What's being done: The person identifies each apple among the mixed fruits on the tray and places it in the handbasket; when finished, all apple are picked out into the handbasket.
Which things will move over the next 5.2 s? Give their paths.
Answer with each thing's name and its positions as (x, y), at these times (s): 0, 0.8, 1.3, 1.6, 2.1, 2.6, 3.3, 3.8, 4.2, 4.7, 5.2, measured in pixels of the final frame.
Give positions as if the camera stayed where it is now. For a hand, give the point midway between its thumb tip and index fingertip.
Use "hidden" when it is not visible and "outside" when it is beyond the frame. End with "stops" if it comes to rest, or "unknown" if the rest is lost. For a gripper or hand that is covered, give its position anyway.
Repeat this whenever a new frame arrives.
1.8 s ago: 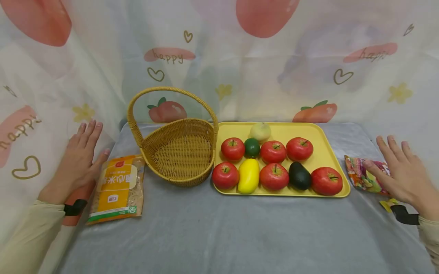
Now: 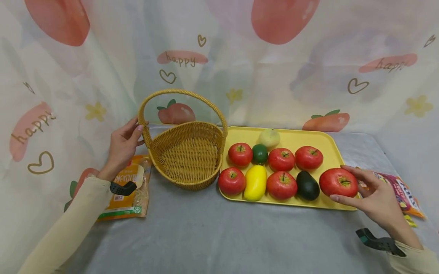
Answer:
red apple: (338, 183) (286, 162) (243, 156) (223, 154) (189, 150) (179, 140) (176, 139) (177, 140) stops
right hand: (345, 178) (294, 159) (248, 152) (229, 150) (195, 147) (184, 137) (182, 135) (183, 137) (184, 140) stops

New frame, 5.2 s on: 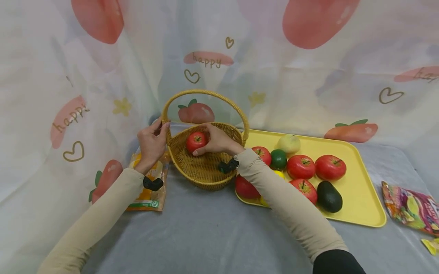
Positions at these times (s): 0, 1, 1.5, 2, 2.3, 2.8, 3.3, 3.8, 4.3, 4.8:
red apple: (330, 167) (330, 167) (330, 167) (330, 167) (330, 167) (331, 167) (333, 166) (332, 154) (305, 155) (266, 155)
right hand: (205, 139) (311, 135) (345, 140) (348, 154) (342, 160) (339, 163) (342, 161) (342, 149) (312, 150) (273, 151)

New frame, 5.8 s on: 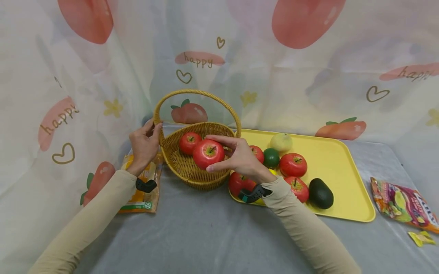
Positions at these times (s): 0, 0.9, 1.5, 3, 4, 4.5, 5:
red apple: (209, 154) (203, 139) (210, 139) (212, 141) (217, 142) stops
right hand: (215, 151) (207, 136) (214, 136) (216, 136) (293, 134) (305, 145) (301, 152)

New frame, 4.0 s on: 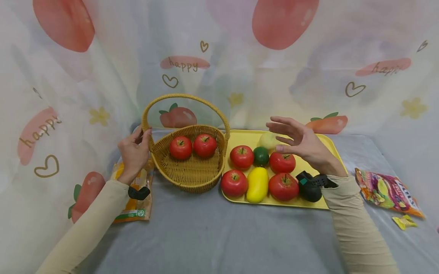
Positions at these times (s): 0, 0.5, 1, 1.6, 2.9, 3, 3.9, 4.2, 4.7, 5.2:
red apple: (282, 162) (282, 162) (282, 162) (283, 162) (277, 150) (274, 152) (227, 159) (212, 163) (198, 161) (189, 159)
right hand: (279, 134) (293, 143) (290, 151) (285, 156) (281, 143) (277, 144) (231, 152) (216, 156) (202, 155) (193, 153)

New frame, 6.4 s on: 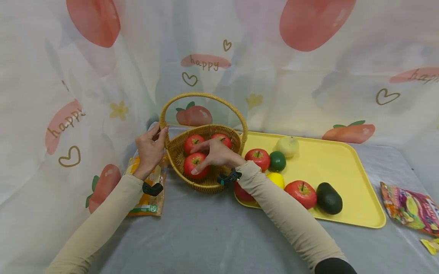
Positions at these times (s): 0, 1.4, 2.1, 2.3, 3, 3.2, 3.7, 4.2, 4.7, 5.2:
red apple: (300, 194) (300, 194) (300, 194) (300, 194) (300, 194) (300, 194) (301, 197) (302, 198) (303, 191) (293, 172)
right hand: (200, 162) (202, 166) (232, 172) (251, 172) (299, 177) (300, 182) (301, 189) (301, 193) (303, 185) (296, 166)

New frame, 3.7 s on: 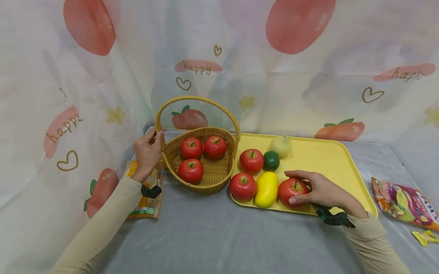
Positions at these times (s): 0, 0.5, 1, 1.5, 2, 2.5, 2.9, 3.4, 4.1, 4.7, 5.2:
red apple: (293, 193) (294, 194) (294, 187) (283, 168) (255, 164) (230, 165) (219, 167) (213, 166) (212, 169) (212, 170) (211, 173)
right hand: (294, 186) (294, 190) (295, 182) (287, 163) (259, 160) (234, 161) (222, 161) (216, 161) (214, 164) (214, 167) (213, 170)

